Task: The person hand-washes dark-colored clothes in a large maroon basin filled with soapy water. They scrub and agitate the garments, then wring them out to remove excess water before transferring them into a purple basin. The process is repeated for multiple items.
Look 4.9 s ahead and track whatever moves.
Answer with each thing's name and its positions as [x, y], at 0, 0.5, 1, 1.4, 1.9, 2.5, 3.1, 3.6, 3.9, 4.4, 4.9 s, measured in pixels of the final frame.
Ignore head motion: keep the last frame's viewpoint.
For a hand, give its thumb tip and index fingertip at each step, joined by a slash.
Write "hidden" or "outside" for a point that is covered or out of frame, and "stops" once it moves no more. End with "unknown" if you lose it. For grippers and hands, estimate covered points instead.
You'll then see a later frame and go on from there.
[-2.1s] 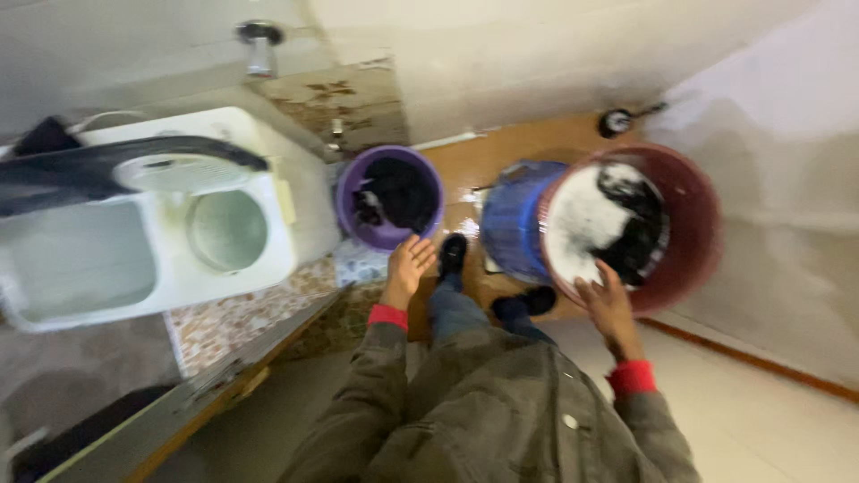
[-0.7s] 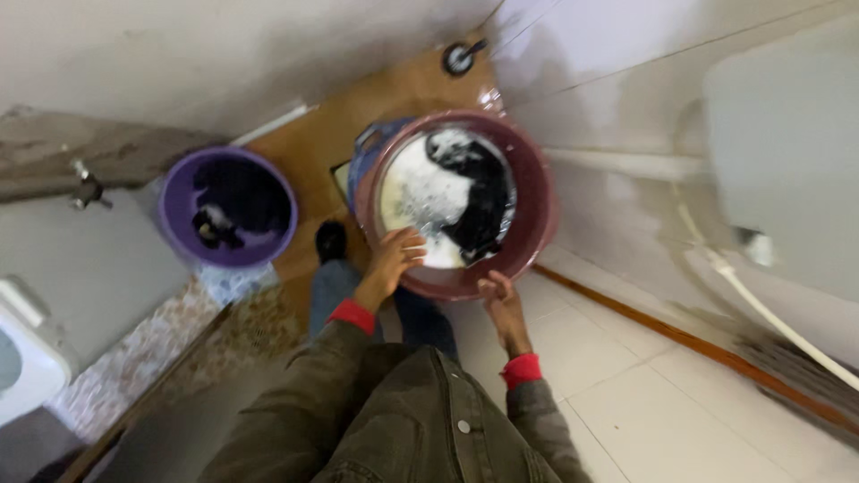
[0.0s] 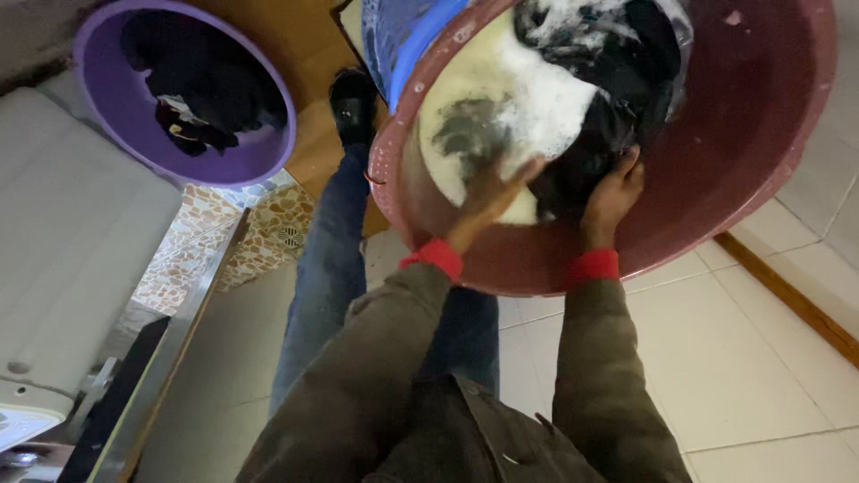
wet black garment: [607, 101] [619, 143] [577, 160] [586, 173] [567, 113] [586, 179] [607, 201] [578, 173] [826, 434] [633, 237] [516, 151]
left hand: [536, 165]/[505, 143] [553, 170]/[557, 166] [463, 117]/[472, 103] [533, 243]/[525, 173] [506, 183]/[505, 165] [516, 183]/[454, 162] [506, 236]/[514, 190] [454, 196]/[463, 160] [559, 359]/[653, 317] [484, 204]/[519, 123] [524, 103]/[535, 59]
right hand: [631, 152]/[617, 151] [680, 212]/[649, 199] [649, 218]/[635, 196] [655, 254]/[644, 229] [552, 138]/[620, 149] [660, 269]/[664, 220] [669, 299]/[664, 251] [630, 244]/[634, 235] [823, 454]/[855, 461] [756, 296]/[782, 258] [562, 98]/[605, 82]

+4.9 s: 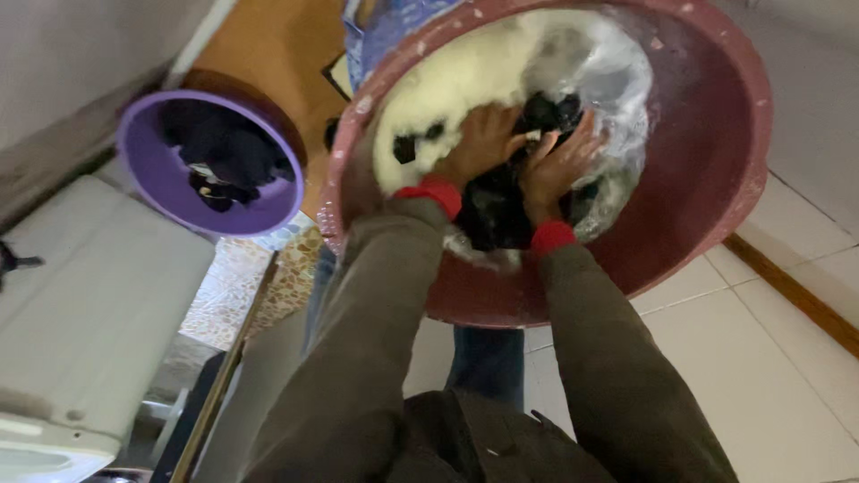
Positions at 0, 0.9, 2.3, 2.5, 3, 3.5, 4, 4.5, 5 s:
wet black garment: [517, 177] [534, 155] [534, 169] [556, 179] [655, 311] [569, 192] [595, 216] [525, 213] [542, 267]
left hand: [524, 134]/[528, 98] [512, 170]/[518, 108] [499, 139]/[498, 129] [474, 184]/[482, 148] [487, 312]/[515, 293] [591, 337]/[593, 286] [557, 245]/[570, 249] [569, 317]/[563, 299] [510, 232]/[534, 218]
right hand: [552, 129]/[588, 112] [553, 152]/[586, 134] [583, 134]/[593, 134] [631, 205]/[636, 194] [765, 449]/[785, 383] [613, 252]/[622, 236] [575, 315]/[576, 320] [520, 285]/[578, 201] [535, 337]/[570, 334]

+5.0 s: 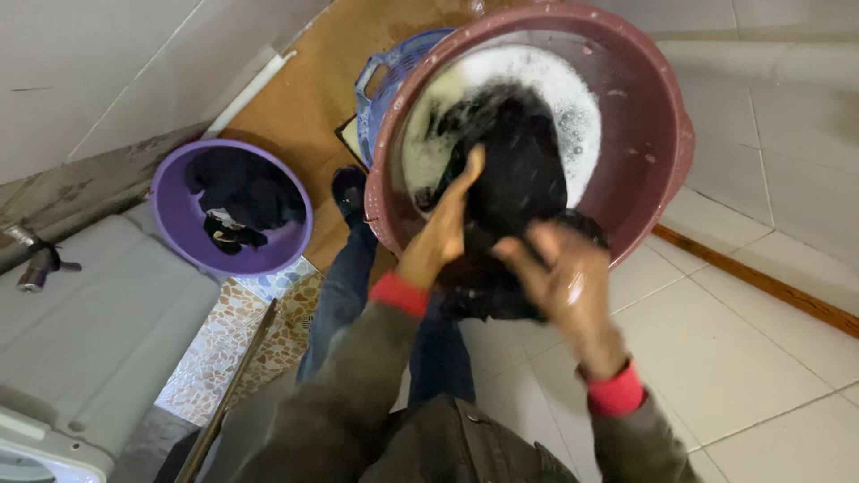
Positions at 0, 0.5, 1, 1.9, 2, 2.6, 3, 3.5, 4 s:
wet black garment: [513, 190] [500, 164] [502, 168] [520, 180] [514, 179] [537, 169] [546, 191] [547, 170] [542, 131]
left hand: [486, 162]/[506, 165] [513, 162]/[507, 162] [516, 195]/[506, 197] [509, 158]/[514, 157] [511, 164]/[515, 170] [529, 226]/[532, 161] [550, 257]/[508, 160] [481, 144]/[463, 97] [525, 140]/[516, 89]
right hand: [509, 240]/[537, 237] [553, 164]/[551, 185] [538, 222]/[566, 198] [529, 197]/[525, 207] [525, 189]/[519, 193] [490, 243]/[556, 168] [571, 192]/[611, 178] [652, 188]/[676, 182] [566, 160]/[591, 154]

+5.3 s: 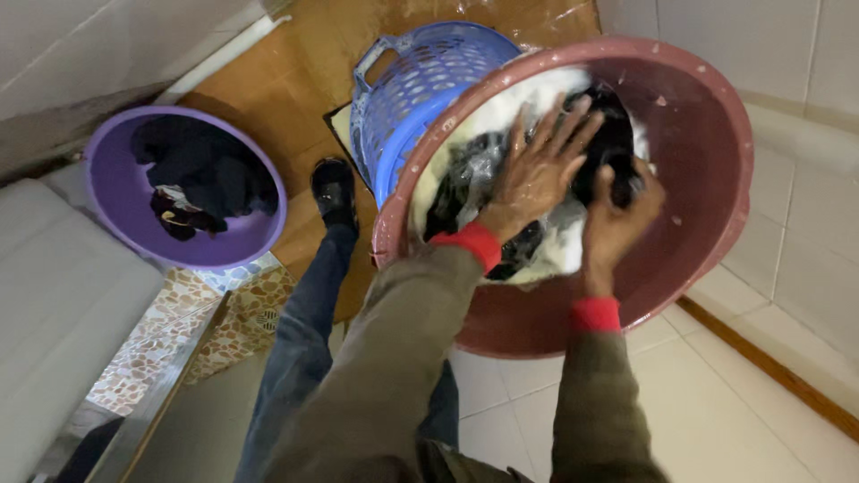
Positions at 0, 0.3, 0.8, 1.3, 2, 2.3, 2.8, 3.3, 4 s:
wet black garment: [550, 168] [573, 125] [536, 167] [521, 175] [558, 174] [518, 165] [545, 184] [551, 166] [520, 173]
left hand: [579, 158]/[598, 111] [565, 129]/[579, 83] [579, 163]/[574, 158] [563, 171]/[552, 175] [515, 181]/[490, 139] [532, 155]/[533, 104] [512, 179]/[500, 145] [519, 212]/[496, 173] [533, 195]/[524, 194]
right hand: [603, 171]/[633, 166] [593, 137]/[615, 135] [548, 262]/[565, 275] [611, 187]/[638, 191] [634, 207]/[659, 196] [533, 159]/[561, 128] [543, 218]/[553, 215] [520, 205]/[542, 193] [572, 230]/[564, 235]

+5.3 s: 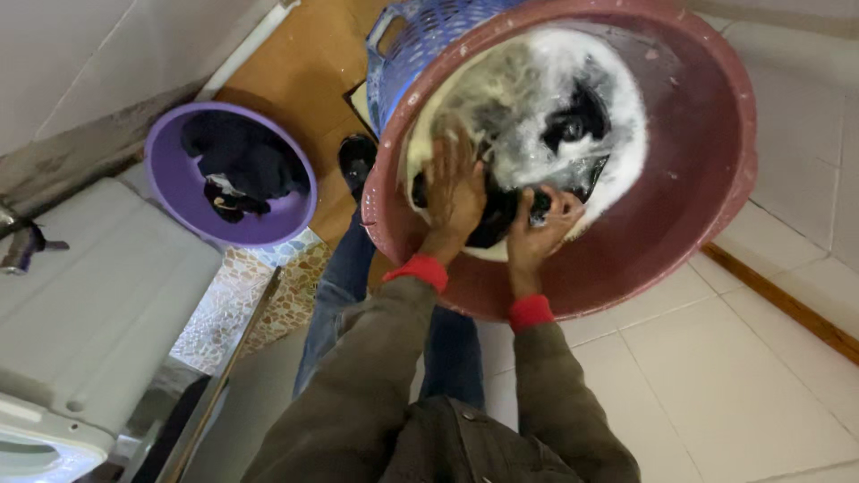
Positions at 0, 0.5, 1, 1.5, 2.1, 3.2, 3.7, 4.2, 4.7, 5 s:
wet black garment: [530, 174] [548, 129] [624, 285] outside hidden hidden hidden hidden outside hidden
left hand: [486, 166]/[469, 128] [483, 169]/[481, 142] [540, 289]/[512, 234] outside unknown
right hand: [529, 192]/[548, 190] [544, 160]/[567, 155] [716, 386]/[699, 359] outside unknown

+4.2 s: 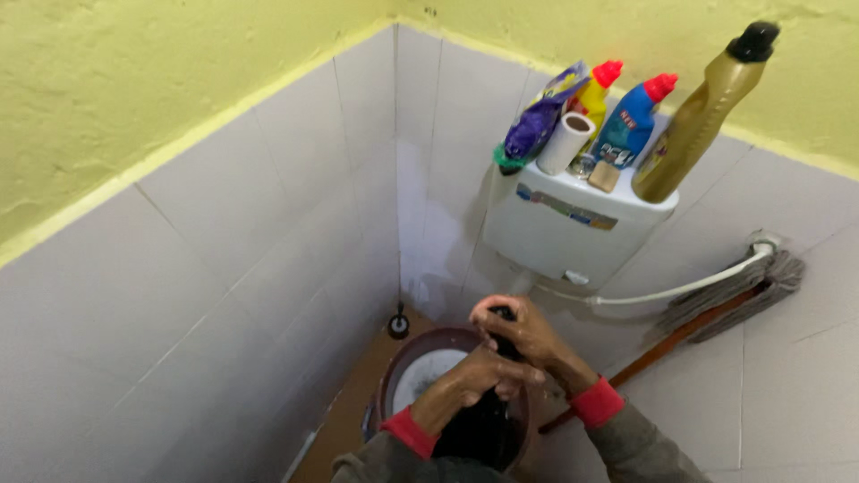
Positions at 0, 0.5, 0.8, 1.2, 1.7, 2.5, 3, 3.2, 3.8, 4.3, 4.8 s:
wet black garment: [489, 396] [453, 404] [466, 385] [481, 373] [499, 378] [512, 316] [495, 339] [477, 331] [487, 302] [506, 288] [454, 288]
left hand: [532, 378]/[521, 376] [498, 353]/[488, 345] [480, 317]/[471, 317] [529, 330]/[529, 344] [530, 322]/[512, 330] [540, 354]/[540, 360] [500, 351]/[494, 345] [499, 328]/[489, 336] [533, 300]/[526, 324] [511, 323]/[513, 303] [511, 340]/[504, 331]
right hand: [478, 316]/[477, 326] [490, 314]/[485, 327] [521, 354]/[528, 332] [493, 372]/[502, 358] [489, 363]/[495, 358] [497, 270]/[493, 281] [497, 300]/[497, 309] [512, 327]/[509, 318] [500, 350]/[483, 341] [498, 324]/[490, 316] [454, 294]/[457, 289]

